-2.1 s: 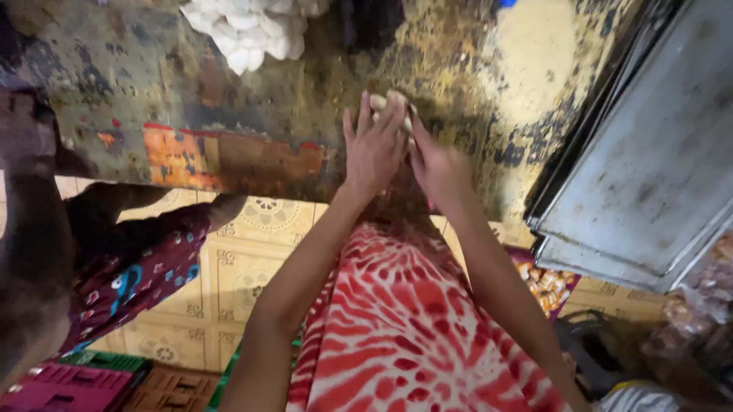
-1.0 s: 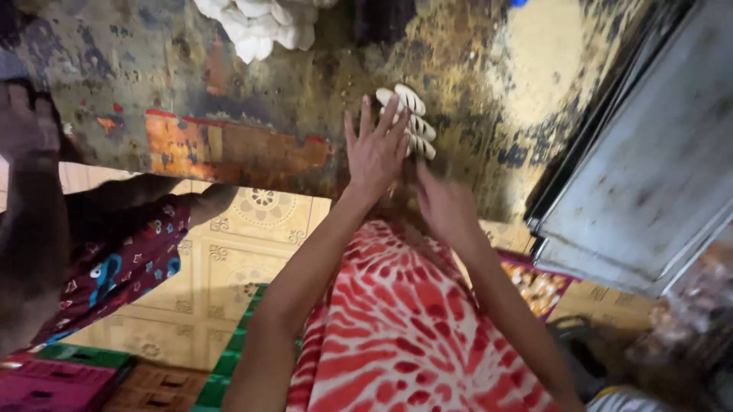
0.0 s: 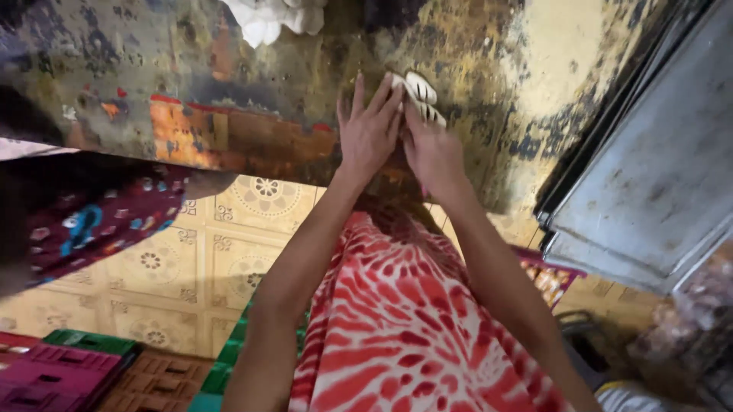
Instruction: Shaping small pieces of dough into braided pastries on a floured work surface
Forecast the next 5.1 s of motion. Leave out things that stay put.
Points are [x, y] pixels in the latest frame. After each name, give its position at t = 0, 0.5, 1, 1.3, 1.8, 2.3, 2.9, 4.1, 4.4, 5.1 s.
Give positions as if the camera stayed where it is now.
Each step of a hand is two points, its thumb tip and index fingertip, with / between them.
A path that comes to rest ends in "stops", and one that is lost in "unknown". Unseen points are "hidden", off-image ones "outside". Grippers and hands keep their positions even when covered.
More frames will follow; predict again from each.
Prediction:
red-handled knife: [420, 172] [409, 123] [461, 128] [489, 130] [502, 133] stops
batch of scored dough rolls: [418, 101] [418, 101] [418, 101] [424, 122] [415, 108] [459, 85] [546, 32] outside [706, 56] [706, 56]
left hand: [399, 110]/[402, 85] [393, 116]/[396, 87] [395, 119]/[394, 92] [408, 99]/[407, 74] [410, 114]/[432, 79] [445, 95]/[463, 91] [527, 87]/[562, 67] [722, 64]/outside [431, 47]/[434, 23] outside
right hand: [405, 133]/[406, 101] [406, 142]/[406, 111] [405, 200]/[406, 163] [484, 142]/[492, 132] [408, 137]/[432, 93] [424, 120]/[476, 76] [500, 193]/[533, 178] [695, 116]/[727, 106] [483, 144]/[511, 104] [412, 21]/outside

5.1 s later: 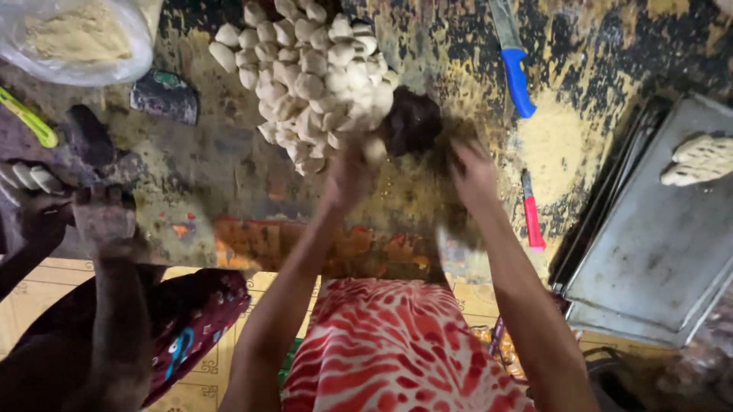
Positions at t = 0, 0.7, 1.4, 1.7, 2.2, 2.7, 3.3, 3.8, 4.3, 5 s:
small dough piece: [373, 149] [400, 216] [421, 234] [423, 225] [423, 226] [421, 230] [418, 235] [419, 235] [405, 202] [410, 211]
left hand: [367, 156]/[372, 140] [396, 223]/[396, 219] [427, 252]/[419, 258] [422, 234]/[420, 226] [425, 242]/[414, 236] [430, 261]/[424, 246] [422, 234]/[417, 217] [423, 247]/[418, 234] [357, 174]/[335, 155] [306, 102]/[312, 91]
right hand: [450, 161]/[451, 141] [435, 126]/[441, 121] [422, 264]/[424, 243] [436, 254]/[431, 239] [430, 231]/[431, 228] [433, 239]/[432, 230] [433, 243]/[431, 236] [433, 248]/[432, 238] [416, 213]/[416, 205] [417, 139]/[411, 125]

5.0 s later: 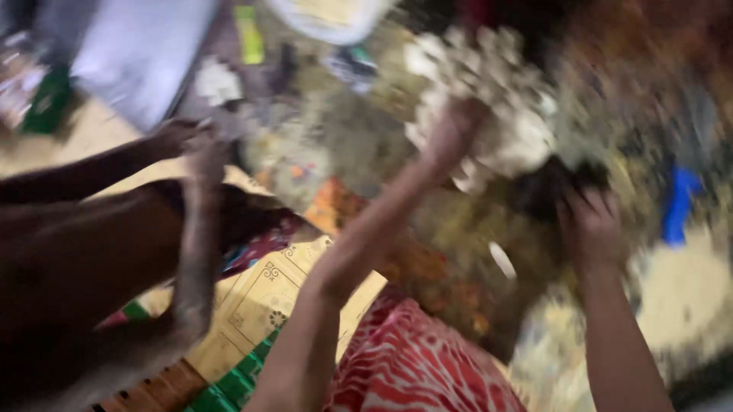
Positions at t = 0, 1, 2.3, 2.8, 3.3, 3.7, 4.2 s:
small dough piece: hidden [489, 300] [488, 299] [484, 296] [487, 304] [504, 264] [504, 264]
left hand: [478, 118]/[488, 113] [493, 320]/[482, 321] [485, 316]/[485, 300] [487, 319]/[487, 299] [490, 307]/[498, 284] [490, 261]/[495, 249] [497, 179]/[499, 178]
right hand: [561, 197]/[563, 182] [491, 332]/[496, 311] [494, 313]/[495, 302] [492, 315]/[496, 305] [497, 321]/[502, 321] [528, 285]/[541, 274] [562, 249]/[570, 241]

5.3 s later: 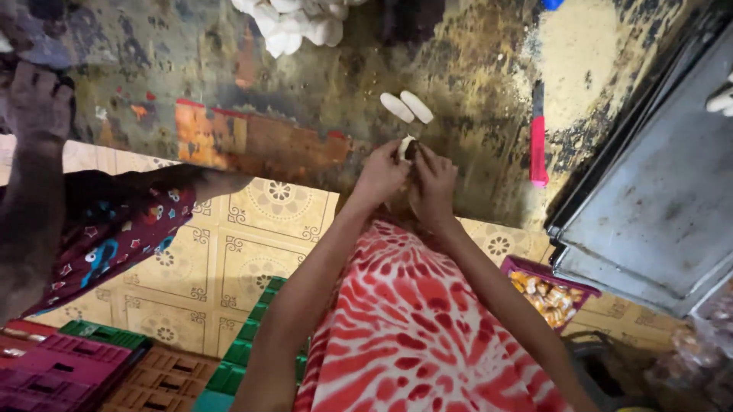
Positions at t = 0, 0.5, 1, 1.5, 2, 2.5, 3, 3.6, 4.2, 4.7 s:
small dough piece: [407, 148] [401, 154] [398, 157] [400, 150] [398, 165] [397, 131] stops
small dough piece: hidden hidden hidden hidden hidden hidden [348, 102] [391, 158] [396, 157] [390, 154]
left hand: [406, 158]/[408, 148] [397, 167]/[399, 147] [399, 164]/[395, 149] [401, 164]/[401, 151] [399, 173]/[398, 157] [361, 127]/[358, 115] [351, 97]/[348, 81] [387, 160]/[387, 150] [390, 159]/[390, 151] [387, 172]/[389, 157]
right hand: [415, 174]/[415, 154] [411, 165]/[407, 148] [407, 171]/[407, 153] [417, 170]/[413, 160] [410, 176]/[405, 163] [407, 146]/[412, 137] [409, 35]/[418, 15] [405, 124]/[404, 118] [410, 171]/[400, 158] [396, 173]/[396, 155]

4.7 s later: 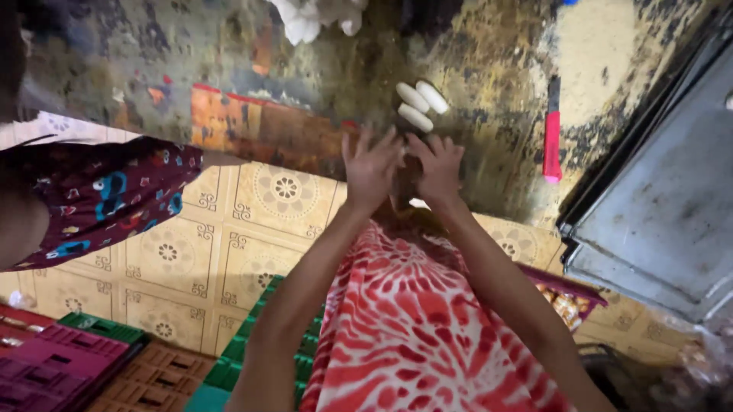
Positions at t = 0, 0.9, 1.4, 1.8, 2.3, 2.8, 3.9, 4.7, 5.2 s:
small dough piece: [403, 143] [405, 158] [428, 148] [438, 122] stops
small dough piece: hidden hidden hidden hidden [369, 125] [402, 146] [412, 157] [408, 160] [410, 165]
left hand: [400, 158]/[403, 142] [410, 165]/[408, 145] [413, 140]/[420, 121] [340, 56]/[342, 40] [360, 109]/[362, 106] [398, 139]/[397, 134] [405, 169]/[408, 145] [412, 165]/[409, 147] [412, 169]/[411, 154]
right hand: [409, 160]/[410, 142] [421, 167]/[417, 153] [434, 153]/[440, 154] [454, 131]/[458, 121] [398, 28]/[403, 13] [423, 116]/[425, 112] [409, 164]/[416, 150] [419, 170]/[423, 158] [423, 174]/[421, 161]

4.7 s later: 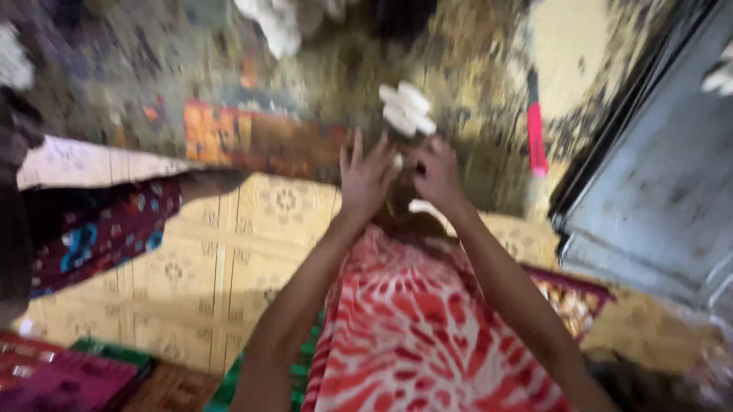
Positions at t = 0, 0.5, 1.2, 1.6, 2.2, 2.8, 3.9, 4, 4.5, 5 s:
small dough piece: [397, 161] [400, 167] [401, 141] stops
small dough piece: hidden hidden hidden outside [368, 162] [388, 163] [387, 165] [388, 171] [397, 156] [408, 139]
left hand: [399, 165]/[396, 148] [401, 170]/[398, 155] [351, 136]/[346, 127] [227, 2]/outside [368, 167]/[365, 158] [389, 166]/[384, 155] [388, 176]/[387, 160] [388, 172]/[385, 155] [385, 180]/[384, 169] [403, 163]/[410, 143]
right hand: [408, 171]/[411, 158] [413, 174]/[409, 162] [404, 150]/[411, 134] [392, 62]/[392, 59] [364, 80]/[374, 84] [399, 191]/[395, 174] [398, 182]/[402, 171] [396, 176]/[393, 159] [388, 184]/[387, 173] [423, 150]/[429, 137]

